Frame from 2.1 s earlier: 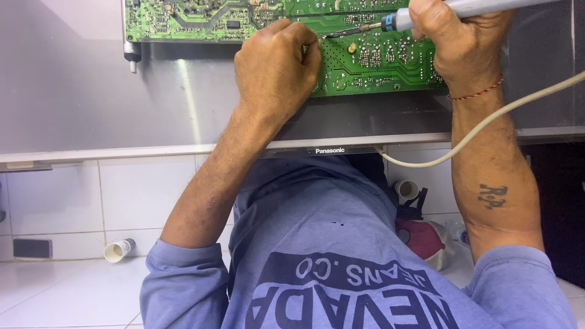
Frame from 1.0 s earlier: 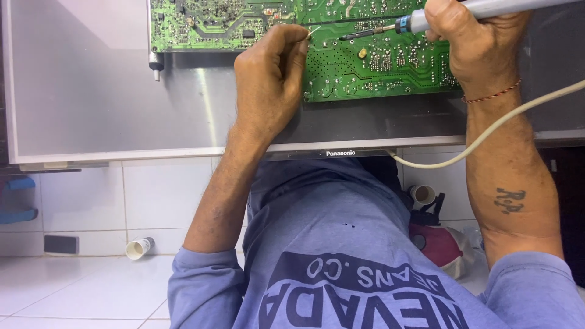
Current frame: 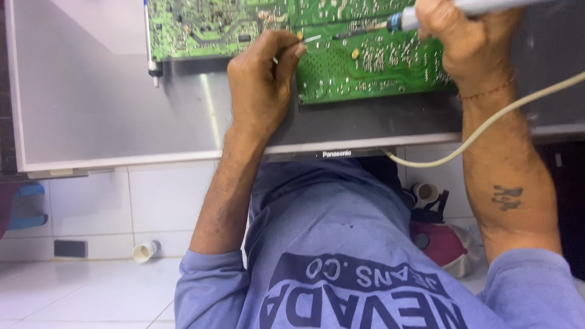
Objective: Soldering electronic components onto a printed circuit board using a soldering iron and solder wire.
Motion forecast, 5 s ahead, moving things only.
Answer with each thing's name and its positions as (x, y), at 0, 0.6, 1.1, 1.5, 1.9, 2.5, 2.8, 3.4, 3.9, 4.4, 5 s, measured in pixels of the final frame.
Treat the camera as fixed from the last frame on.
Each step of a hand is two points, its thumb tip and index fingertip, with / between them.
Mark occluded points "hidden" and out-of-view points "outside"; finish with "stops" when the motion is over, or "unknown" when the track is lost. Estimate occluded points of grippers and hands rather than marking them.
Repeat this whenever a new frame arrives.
grey soldering iron: hidden (452, 10) (450, 13) (448, 14) (445, 16) (443, 15) (443, 15) (443, 16) (452, 13) (474, 9) (471, 12)
thin silver solder wire: (311, 39) (312, 44) (315, 46) (316, 46) (316, 47) (317, 47) (317, 47) (318, 48) (312, 46) (323, 46) (338, 43)
left hand: (301, 44)/(295, 48) (303, 47)/(298, 57) (308, 47)/(305, 47) (311, 48)/(307, 51) (311, 49)/(307, 52) (312, 48)/(307, 52) (312, 48)/(307, 52) (312, 48)/(307, 53) (306, 46)/(303, 50) (318, 51)/(315, 57) (335, 39)/(323, 51)

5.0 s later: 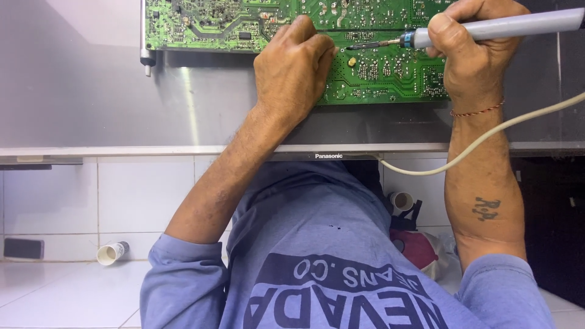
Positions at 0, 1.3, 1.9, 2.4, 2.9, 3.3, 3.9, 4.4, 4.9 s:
grey soldering iron: (461, 33) (457, 33) (457, 32) (456, 31) (457, 32) (458, 33) (477, 26) (488, 36) (519, 36)
thin silver solder wire: (339, 48) (340, 49) (339, 49) (335, 47) hidden hidden hidden hidden (331, 58)
left hand: (337, 44)/(324, 54) (336, 45)/(324, 56) (336, 45)/(325, 54) (328, 46)/(322, 50) (324, 48)/(322, 54) (323, 50)/(320, 56) (313, 45)/(307, 50) (339, 56)/(334, 58) (323, 59)/(316, 65)
right hand: (434, 17)/(438, 28) (432, 18)/(433, 29) (431, 18)/(435, 28) (433, 17)/(436, 28) (434, 16)/(436, 28) (435, 18)/(437, 29) (458, 11)/(462, 20) (463, 16)/(466, 29) (513, 16)/(515, 24)

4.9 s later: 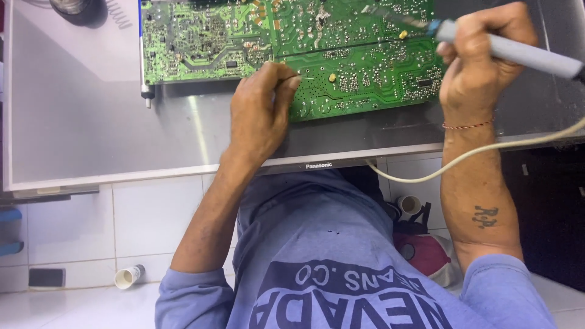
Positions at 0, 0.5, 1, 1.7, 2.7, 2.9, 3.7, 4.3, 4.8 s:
grey soldering iron: (475, 40) (482, 76) (432, 105) (363, 118) (444, 117) (434, 128) (403, 119) (404, 121) (391, 118)
blue solder spool: hidden hidden (240, 128) (284, 171) (252, 154) (240, 145) (220, 127) (195, 118) (195, 118)
thin silver solder wire: (305, 78) (286, 96) (270, 112) (308, 129) (324, 145) (314, 147) (297, 129) (295, 136) (279, 144)
left hand: (299, 80)/(293, 85) (276, 115)/(266, 109) (255, 132)/(250, 109) (294, 195)/(295, 139) (263, 159)/(263, 137) (247, 138)/(238, 120) (212, 121)/(214, 107) (297, 301)/(309, 305) (334, 173)/(341, 154)
right hand: (467, 24)/(471, 30) (494, 84)/(488, 49) (421, 135)/(433, 98) (323, 167)/(358, 108) (394, 123)/(441, 118) (388, 135)/(433, 131) (366, 122)/(394, 116) (364, 127)/(395, 121) (348, 128)/(386, 120)

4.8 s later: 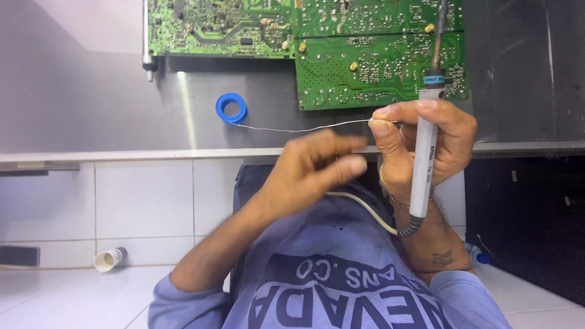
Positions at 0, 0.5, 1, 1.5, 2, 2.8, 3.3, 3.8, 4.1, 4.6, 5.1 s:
grey soldering iron: (429, 111) (410, 97) (459, 90) (423, 116) (451, 80) (427, 81) (425, 83) (426, 83) (426, 83) (427, 83) (439, 82)
thin silver solder wire: (302, 131) (255, 97) (255, 82) (252, 83) (253, 86) (253, 88) (254, 89) (256, 89) (256, 89) (256, 89) (250, 90)
left hand: (358, 165)/(364, 146) (306, 100)/(311, 98) (301, 85)/(300, 92) (295, 82)/(297, 89) (296, 84)/(298, 92) (298, 86)/(301, 92) (300, 86)/(303, 91) (303, 87)/(305, 90) (304, 86)/(305, 89) (304, 87)/(305, 89) (291, 84)/(295, 89)
right hand: (378, 119)/(425, 113) (376, 111)/(405, 83) (466, 90)/(448, 77) (417, 109)/(416, 99) (445, 71)/(447, 68) (411, 73)/(410, 73) (409, 74)/(409, 75) (410, 75)/(409, 76) (410, 74)/(409, 76) (411, 75)/(410, 76) (425, 73)/(425, 74)

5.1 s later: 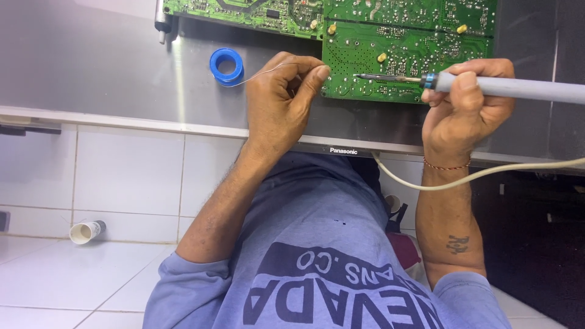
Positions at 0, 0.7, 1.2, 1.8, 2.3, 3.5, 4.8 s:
grey soldering iron: (475, 86) (443, 88) (442, 89) (443, 91) (442, 91) (442, 92) (584, 63)
thin silver solder wire: (278, 67) (270, 70) (273, 71) (272, 73) (273, 73) (274, 72) (272, 16)
left hand: (325, 67)/(325, 73) (315, 68)/(316, 75) (318, 70)/(318, 76) (318, 69)/(319, 75) (320, 71)/(320, 75) (321, 70)/(321, 74) (317, 27)/(321, 32)
right hand: (463, 74)/(462, 76) (426, 78)/(425, 77) (426, 80)/(424, 78) (426, 82)/(423, 79) (426, 82)/(425, 80) (424, 83)/(424, 80) outside/(579, 53)

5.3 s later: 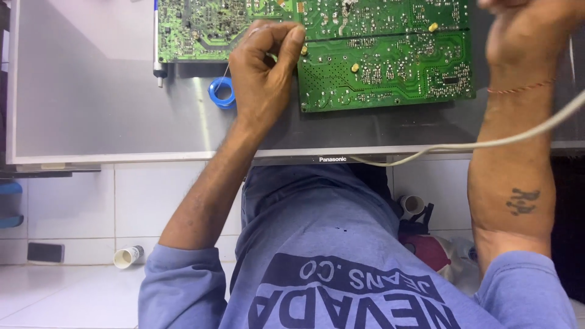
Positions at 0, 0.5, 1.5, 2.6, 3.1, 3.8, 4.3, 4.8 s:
grey soldering iron: (444, 21) (356, 3) (436, 11) (432, 16) stops
blue solder spool: (222, 91) (230, 76) (236, 82) stops
thin silver solder wire: (249, 35) (257, 16) (279, 44) (284, 47) stops
left hand: (300, 30)/(303, 38) (308, 13)/(304, 23) (339, 48)/(332, 47) (343, 48)/(334, 49) stops

